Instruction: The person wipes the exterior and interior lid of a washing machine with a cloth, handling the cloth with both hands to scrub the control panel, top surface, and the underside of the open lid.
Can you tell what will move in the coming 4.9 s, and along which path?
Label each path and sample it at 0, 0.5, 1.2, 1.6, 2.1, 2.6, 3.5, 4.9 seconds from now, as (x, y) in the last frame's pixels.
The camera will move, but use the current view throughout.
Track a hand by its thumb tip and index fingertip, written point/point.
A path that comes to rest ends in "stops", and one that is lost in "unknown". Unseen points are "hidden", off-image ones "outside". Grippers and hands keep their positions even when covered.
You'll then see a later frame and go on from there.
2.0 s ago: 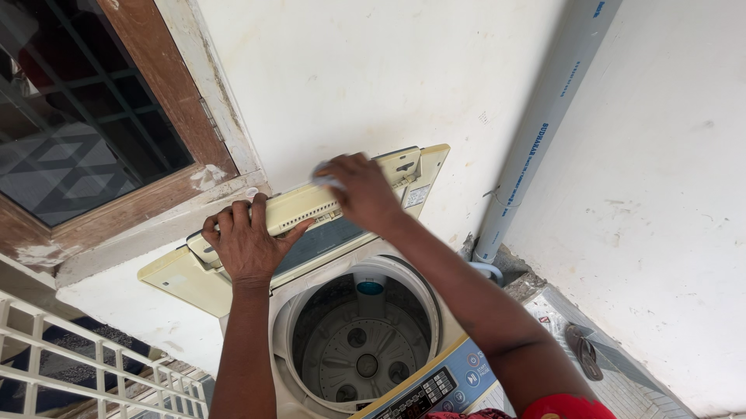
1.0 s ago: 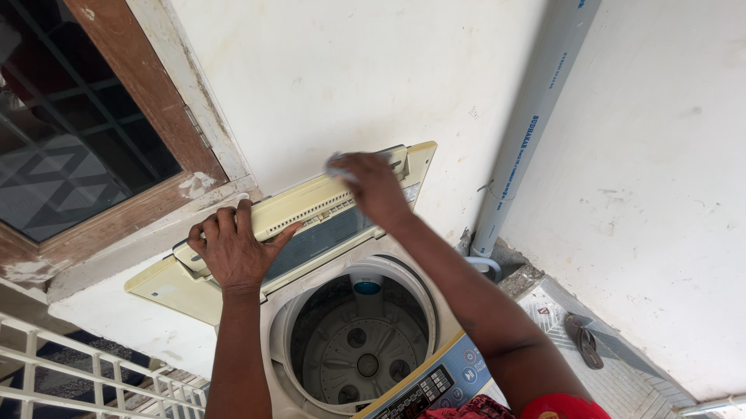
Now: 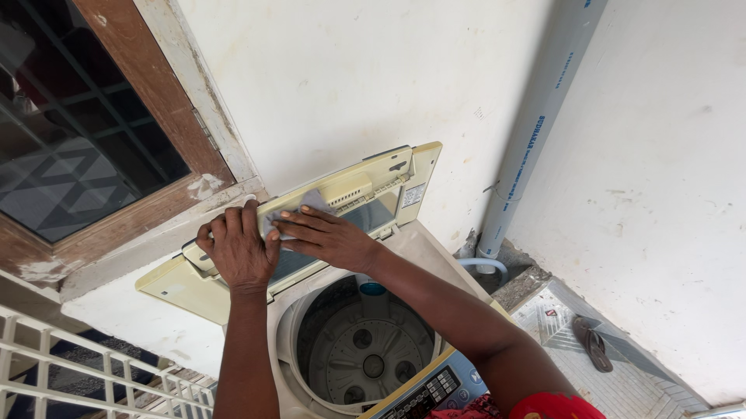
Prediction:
grey cleaning cloth: (294, 212) (366, 199) (333, 224) (379, 229) (301, 260) (350, 231) (394, 169) (296, 206)
left hand: (279, 226)/(251, 202) (279, 217)/(250, 202) (278, 216)/(251, 205) (276, 215)/(249, 206) (277, 215)/(251, 205) (276, 215)/(251, 205) (272, 217)/(249, 207) (258, 219)/(249, 202)
right hand: (308, 242)/(279, 241) (376, 217)/(353, 209) (355, 232)/(332, 228) (387, 217)/(391, 205) (309, 240)/(309, 232) (365, 215)/(365, 206) (398, 185)/(390, 167) (305, 242)/(282, 228)

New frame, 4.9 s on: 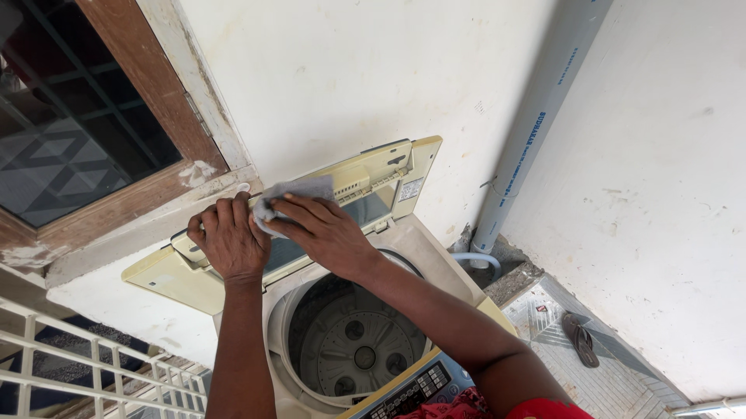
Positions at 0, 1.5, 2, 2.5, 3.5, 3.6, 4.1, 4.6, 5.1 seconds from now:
grey cleaning cloth: (291, 198) (337, 179) (324, 185) (316, 187) (273, 199) (272, 198) (363, 161) (296, 185) (312, 229)
left hand: (252, 211)/(243, 192) (246, 214)/(239, 196) (246, 212)/(239, 197) (247, 214)/(240, 199) (250, 217)/(242, 204) (249, 218)/(242, 204) (250, 220)/(243, 209) (251, 220)/(244, 209) (247, 215)/(239, 199)
right hand: (300, 235)/(276, 221) (338, 212)/(327, 189) (321, 218)/(310, 193) (319, 218)/(299, 198) (280, 219)/(257, 197) (288, 216)/(264, 193) (362, 170)/(356, 151) (298, 211)/(283, 188) (314, 248)/(288, 249)

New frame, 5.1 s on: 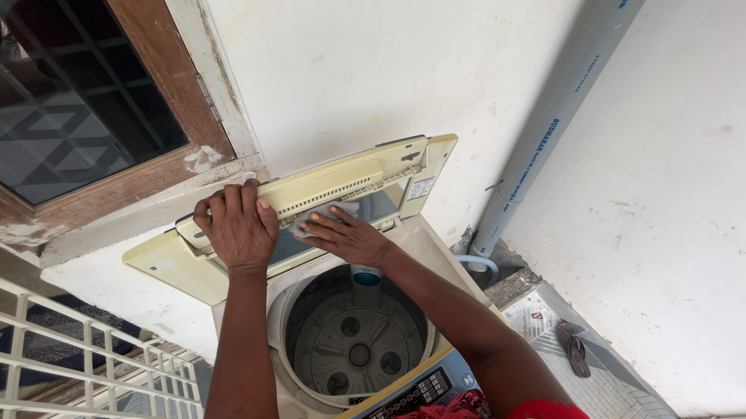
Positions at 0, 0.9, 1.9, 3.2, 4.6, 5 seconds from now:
grey cleaning cloth: (322, 218) (300, 250) (310, 265) (287, 261) (303, 194) (335, 171)
right hand: (322, 237)/(297, 236) (287, 278)/(263, 274) (313, 278)/(288, 279) (300, 280)/(284, 270) (270, 218)/(258, 188) (338, 174)/(331, 157)

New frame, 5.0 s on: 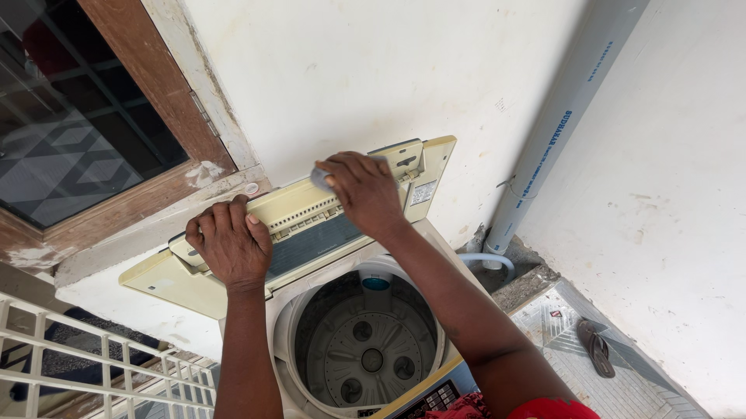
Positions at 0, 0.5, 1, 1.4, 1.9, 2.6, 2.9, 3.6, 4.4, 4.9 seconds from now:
grey cleaning cloth: (326, 177) (318, 176) (271, 190) (342, 160) (368, 193) (422, 322) (430, 342) (434, 357) (415, 361) (429, 338)
washing machine lid with glass window: (301, 226) (300, 227) (303, 226) (300, 228) (311, 238) (354, 293) (358, 300) (359, 308) stops
left hand: (250, 215)/(240, 198) (251, 215)/(243, 200) (251, 216)/(244, 201) (251, 218)/(244, 204) (268, 252)/(260, 234) (355, 369)/(341, 351) (366, 381)/(355, 360) (381, 405)/(368, 384) (344, 389)/(337, 372) (342, 389)/(335, 369)
right hand: (329, 180)/(322, 163) (323, 173)/(323, 168) (275, 182)/(290, 186) (348, 145)/(352, 153) (348, 202)/(370, 188) (416, 353)/(411, 314) (428, 372)/(422, 336) (429, 372)/(426, 348) (375, 418)/(366, 370) (439, 338)/(432, 317)

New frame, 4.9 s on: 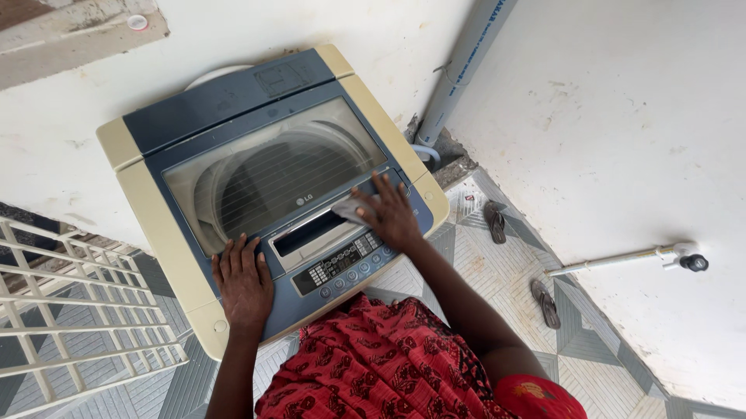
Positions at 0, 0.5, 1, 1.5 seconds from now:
grey cleaning cloth: (352, 209) (322, 258) (371, 223) (337, 248)
right hand: (362, 209)/(356, 190) (327, 259)/(320, 228) (379, 225)/(377, 199) (344, 257)/(340, 229)

